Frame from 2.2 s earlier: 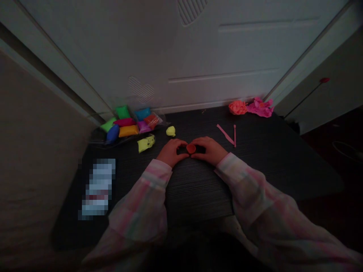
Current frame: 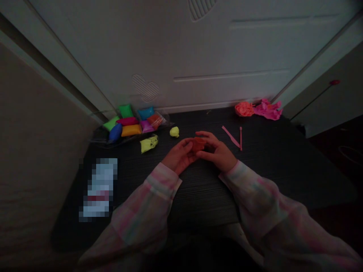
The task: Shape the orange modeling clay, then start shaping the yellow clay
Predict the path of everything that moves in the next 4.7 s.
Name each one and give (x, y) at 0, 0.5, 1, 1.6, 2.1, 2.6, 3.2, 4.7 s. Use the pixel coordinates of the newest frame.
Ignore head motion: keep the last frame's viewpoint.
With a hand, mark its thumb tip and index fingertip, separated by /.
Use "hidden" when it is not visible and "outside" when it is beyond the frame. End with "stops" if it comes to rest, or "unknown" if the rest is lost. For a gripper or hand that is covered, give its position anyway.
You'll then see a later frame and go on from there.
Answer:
left hand: (193, 143)/(195, 140) (192, 144)/(195, 137) (194, 146)/(197, 143) (195, 148)/(199, 143) (196, 147)/(199, 142) (193, 152)/(192, 141) (195, 156)/(195, 142) (196, 154)/(198, 152)

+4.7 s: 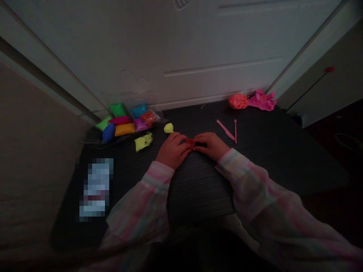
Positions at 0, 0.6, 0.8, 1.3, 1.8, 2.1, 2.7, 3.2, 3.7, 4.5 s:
left hand: (191, 150)/(192, 147) (192, 150)/(193, 148) (191, 150)/(192, 148) (190, 151)/(190, 147) (188, 150)/(189, 146) (189, 151)/(188, 136) (192, 146)/(188, 131) (194, 148)/(191, 135) (194, 148)/(191, 136) (189, 141)/(187, 132)
right hand: (192, 149)/(189, 145) (198, 152)/(190, 143) (198, 154)/(189, 145) (197, 153)/(189, 144) (197, 154)/(189, 144) (192, 154)/(191, 142) (196, 148)/(192, 139) (193, 152)/(190, 142) (193, 152)/(191, 143) (198, 147)/(192, 141)

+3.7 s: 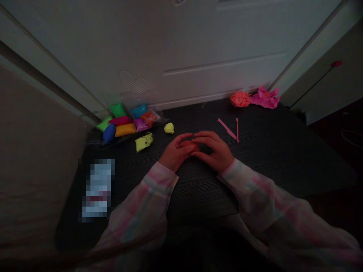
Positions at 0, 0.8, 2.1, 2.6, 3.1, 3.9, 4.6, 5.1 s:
small orange clay cup: (192, 146) (193, 142) (193, 141) (194, 142) (193, 143) (192, 144) (197, 140) (197, 139)
left hand: (195, 148)/(192, 136) (190, 141)/(188, 132) (195, 146)/(189, 132) (196, 147)/(191, 133) (196, 148)/(190, 131) (195, 148)/(189, 132) (191, 142)/(188, 132) (135, 151)/(112, 142)
right hand: (193, 153)/(191, 143) (199, 148)/(193, 141) (197, 147)/(194, 138) (197, 147)/(193, 139) (198, 147)/(193, 140) (197, 149)/(194, 142) (195, 147)/(196, 137) (196, 145)/(198, 135)

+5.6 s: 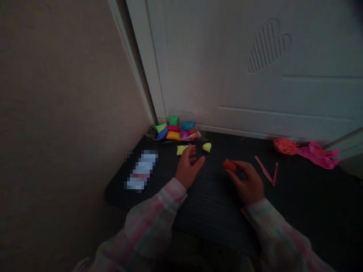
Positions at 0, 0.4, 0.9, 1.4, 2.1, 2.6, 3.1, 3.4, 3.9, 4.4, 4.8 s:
small orange clay cup: (229, 165) (222, 163) (222, 163) (222, 163) (222, 162) (222, 164) (222, 164) (215, 161) (220, 168) (221, 168) (224, 163)
left hand: (202, 158)/(195, 146) (230, 169)/(222, 152) (227, 166)/(222, 152) (227, 166)/(221, 152) (225, 165)/(221, 150) (227, 168)/(223, 152) (227, 169)/(223, 152) (221, 169)/(218, 144) (222, 178)/(225, 152) (221, 176)/(220, 166) (221, 165)/(222, 162)
right hand: (226, 171)/(231, 162) (225, 169)/(225, 162) (225, 169)/(225, 162) (224, 169)/(226, 161) (225, 170)/(224, 160) (226, 170)/(224, 163) (224, 170)/(224, 164) (230, 168)/(229, 157) (228, 166)/(222, 163) (222, 175)/(220, 166) (225, 169)/(222, 163)

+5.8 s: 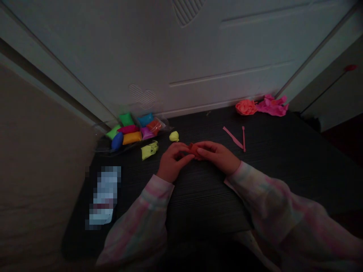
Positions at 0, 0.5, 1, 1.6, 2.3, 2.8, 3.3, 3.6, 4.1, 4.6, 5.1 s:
left hand: (193, 157)/(191, 152) (193, 154)/(193, 152) (191, 153)/(193, 152) stops
right hand: (196, 152)/(194, 147) (195, 157)/(196, 152) stops

